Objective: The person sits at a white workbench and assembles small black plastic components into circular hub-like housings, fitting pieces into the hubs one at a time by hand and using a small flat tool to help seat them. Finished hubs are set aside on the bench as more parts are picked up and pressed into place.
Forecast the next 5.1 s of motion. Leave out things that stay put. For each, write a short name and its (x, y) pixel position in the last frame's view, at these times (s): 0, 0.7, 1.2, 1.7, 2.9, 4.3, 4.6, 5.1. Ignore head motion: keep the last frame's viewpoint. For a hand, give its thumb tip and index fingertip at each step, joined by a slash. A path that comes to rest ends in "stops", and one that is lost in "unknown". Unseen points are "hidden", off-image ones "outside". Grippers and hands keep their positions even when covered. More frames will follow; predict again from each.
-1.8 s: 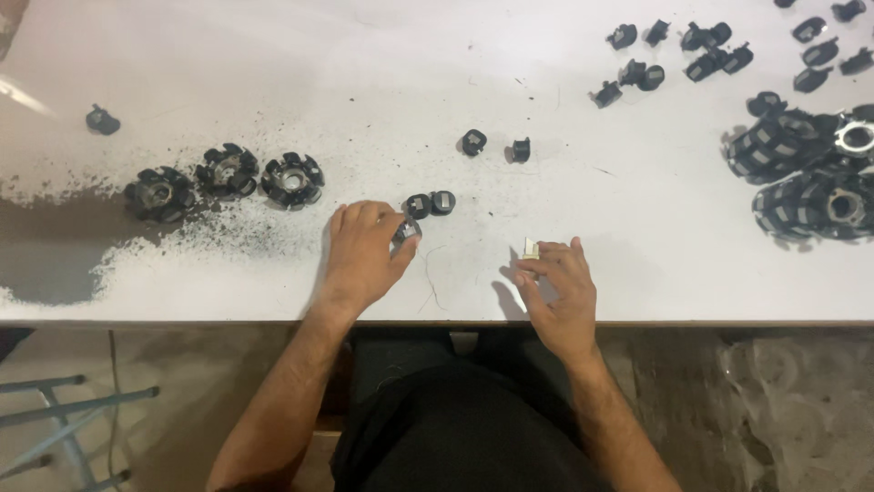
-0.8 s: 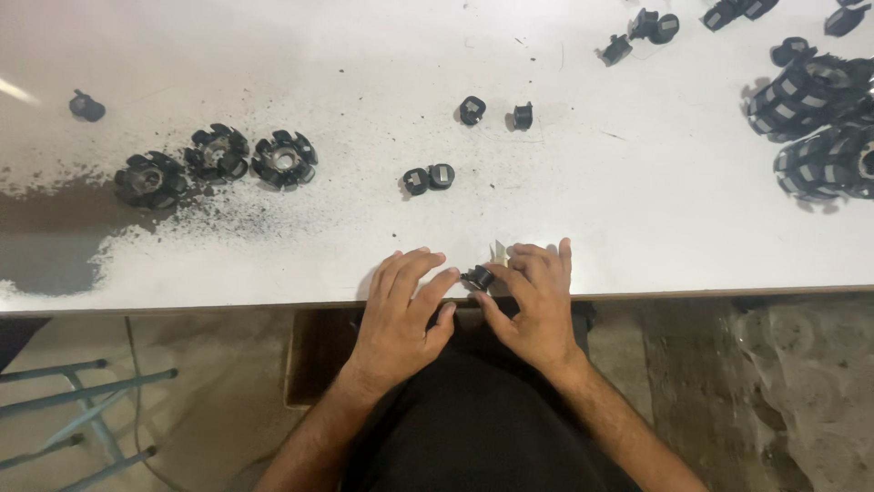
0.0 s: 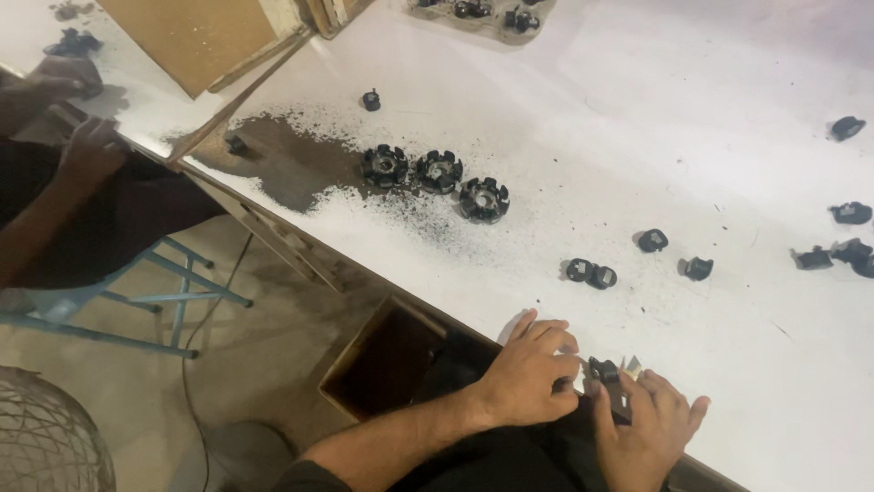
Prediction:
small black plastic bobbin: (604, 373) (587, 382) (585, 382) (585, 381) (585, 381) (581, 376) (579, 386) (583, 389)
small blade with taped handle: (632, 369) (622, 376) hidden hidden hidden (619, 368) (615, 373) (617, 379)
left hand: (567, 390)/(564, 382) (573, 401)/(576, 377) (576, 389)/(577, 376) (575, 387)/(575, 382) (579, 385)/(579, 380) (569, 375)/(581, 357) (571, 377)/(576, 367) (580, 385)/(585, 375)
right hand: (599, 390)/(621, 378) (586, 395)/(609, 379) (588, 412)/(603, 407) (586, 411)/(598, 403) (585, 409)/(594, 404) (583, 394)/(606, 374) (583, 402)/(602, 382) (583, 404)/(604, 386)

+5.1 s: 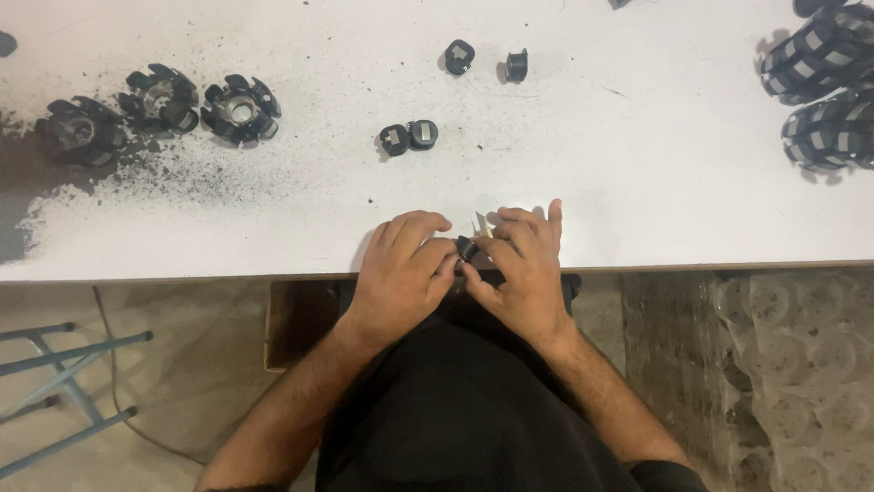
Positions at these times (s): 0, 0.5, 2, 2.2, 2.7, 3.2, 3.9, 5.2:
small black plastic bobbin: (466, 249) (465, 248) (523, 162) stops
small black plastic bobbin: hidden outside outside outside (91, 158) (444, 304) (468, 291) (143, 221)
small blade with taped handle: (485, 227) (493, 240) (543, 199) (528, 198) (507, 200) (442, 265) (464, 254) (458, 179)
left hand: (449, 258)/(448, 248) (443, 259)/(432, 257) (191, 164)/(171, 143) outside (103, 176)/(92, 149) (439, 308)/(450, 313) (446, 284)/(462, 282) (109, 236)/(123, 219)
right hand: (467, 268)/(476, 242) (478, 271)/(482, 255) (536, 209)/(543, 195) (530, 211)/(536, 201) (498, 224)/(487, 214) (441, 335)/(436, 287) (461, 303)/(459, 277) (468, 208)/(459, 194)

